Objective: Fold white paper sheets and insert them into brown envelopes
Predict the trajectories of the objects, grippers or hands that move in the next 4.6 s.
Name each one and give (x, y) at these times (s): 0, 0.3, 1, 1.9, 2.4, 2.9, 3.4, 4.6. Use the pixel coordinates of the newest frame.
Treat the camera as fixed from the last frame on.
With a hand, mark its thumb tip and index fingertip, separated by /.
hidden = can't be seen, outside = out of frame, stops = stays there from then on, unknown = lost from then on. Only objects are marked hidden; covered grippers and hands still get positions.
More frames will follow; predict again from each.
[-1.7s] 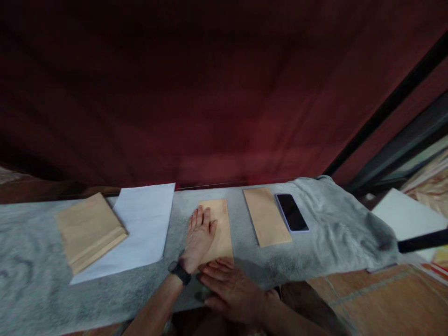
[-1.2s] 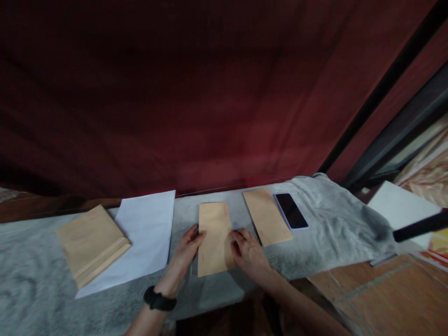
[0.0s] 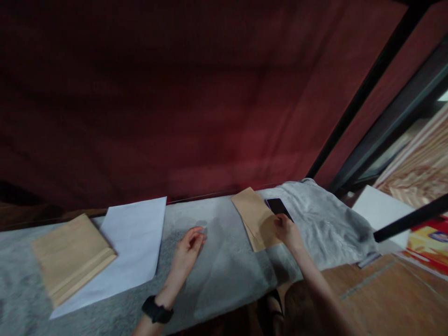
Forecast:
white paper sheet: (128, 248) (128, 248) (123, 248) (205, 243) stops
left hand: (205, 236)/(203, 232) (201, 237)/(203, 234) (152, 252)/(157, 250) (216, 251)/(212, 235) (220, 261)/(220, 241) (205, 260)/(198, 241) (214, 270)/(212, 246) (202, 228)/(203, 216)
right hand: (276, 223)/(273, 219) (277, 229)/(278, 228) (249, 233)/(247, 231) (234, 239)/(231, 228) (215, 253)/(212, 237) (222, 256)/(226, 235) (236, 246)/(235, 233) (212, 235)/(212, 222)

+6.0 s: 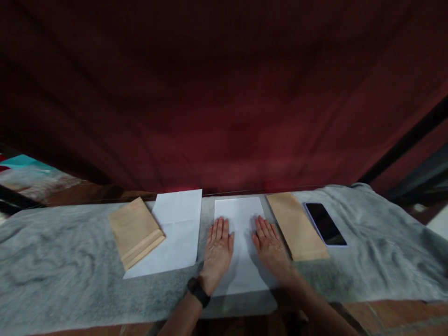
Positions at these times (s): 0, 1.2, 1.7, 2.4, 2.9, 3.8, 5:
left hand: (232, 239)/(228, 223) (218, 250)/(212, 239) (217, 245)/(214, 239) (210, 250)/(208, 236) (213, 252)/(214, 247) (228, 252)/(228, 249) (227, 240)/(221, 225)
right hand: (254, 238)/(254, 222) (261, 255)/(262, 237) (265, 254)/(262, 237) (280, 258)/(262, 242) (270, 245)/(270, 254) (267, 249)/(265, 235) (252, 238)/(262, 223)

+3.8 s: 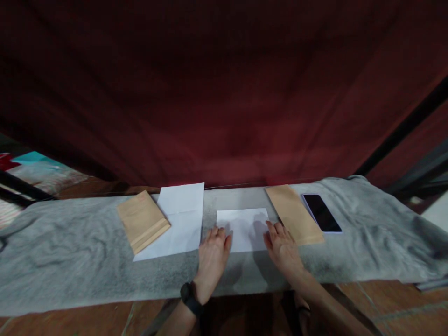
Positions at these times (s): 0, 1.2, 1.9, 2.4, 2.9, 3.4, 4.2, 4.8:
left hand: (229, 237)/(229, 236) (228, 228)/(222, 215) (238, 235)/(237, 220) (232, 232)/(225, 218) (232, 232)/(228, 217) (234, 231)/(232, 217) (237, 228)/(232, 215) (222, 229)/(219, 218)
right hand: (266, 235)/(264, 223) (252, 226)/(261, 212) (245, 232)/(245, 218) (251, 225)/(255, 212) (241, 227)/(240, 214) (242, 229)/(240, 216) (251, 240)/(253, 223) (259, 238)/(262, 220)

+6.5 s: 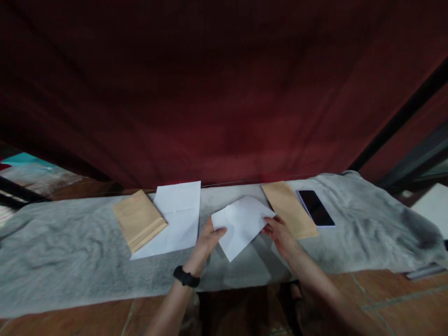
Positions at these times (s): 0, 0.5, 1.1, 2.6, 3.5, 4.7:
left hand: (227, 231)/(224, 218) (215, 228)/(209, 212) (240, 233)/(240, 218) (237, 243)/(238, 224) (238, 233)/(235, 217) (258, 250)/(257, 231)
right hand: (264, 219)/(264, 215) (266, 239)/(260, 227) (240, 229)/(237, 217) (240, 237)/(239, 222) (254, 231)/(256, 216) (258, 228)/(258, 217)

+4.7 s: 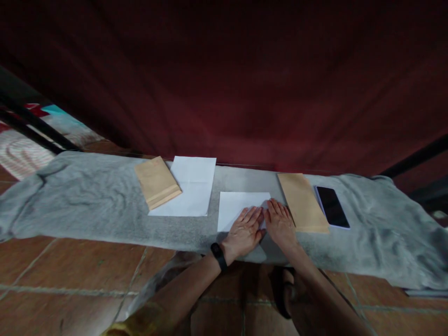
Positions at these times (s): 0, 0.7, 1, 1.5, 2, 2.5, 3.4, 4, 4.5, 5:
white paper sheet: (245, 211) (245, 211) (245, 211) (245, 211) (245, 211) (245, 211) (253, 204) (253, 208) (251, 224) (252, 211)
left hand: (264, 232)/(265, 215) (267, 260)/(269, 255) (248, 214)/(246, 202) (241, 209)/(231, 196) (239, 210)/(236, 195) (242, 214)/(238, 199) (242, 210)/(236, 196) (231, 196)/(233, 194) (233, 205)/(234, 196) unknown
right hand: (267, 213)/(268, 202) (252, 218)/(248, 207) (249, 218)/(247, 205) (256, 213)/(261, 200) (256, 213)/(258, 200) (257, 215)/(260, 201) (276, 200)/(272, 204) (266, 228)/(256, 226) (266, 256)/(251, 249) (272, 229)/(263, 231)

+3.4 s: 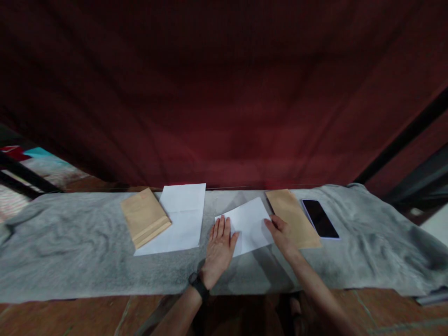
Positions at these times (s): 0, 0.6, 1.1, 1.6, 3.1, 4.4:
white paper sheet: (246, 227) (246, 231) (246, 249) (244, 235) (241, 223) (245, 226)
left hand: (236, 235)/(228, 220) (223, 222)/(225, 218) (226, 231)/(227, 221) unknown
right hand: (267, 220)/(264, 225) (259, 252)/(250, 251) (264, 284)/(248, 278) (265, 252)/(258, 256) (257, 246)/(249, 239) (263, 231)/(264, 224)

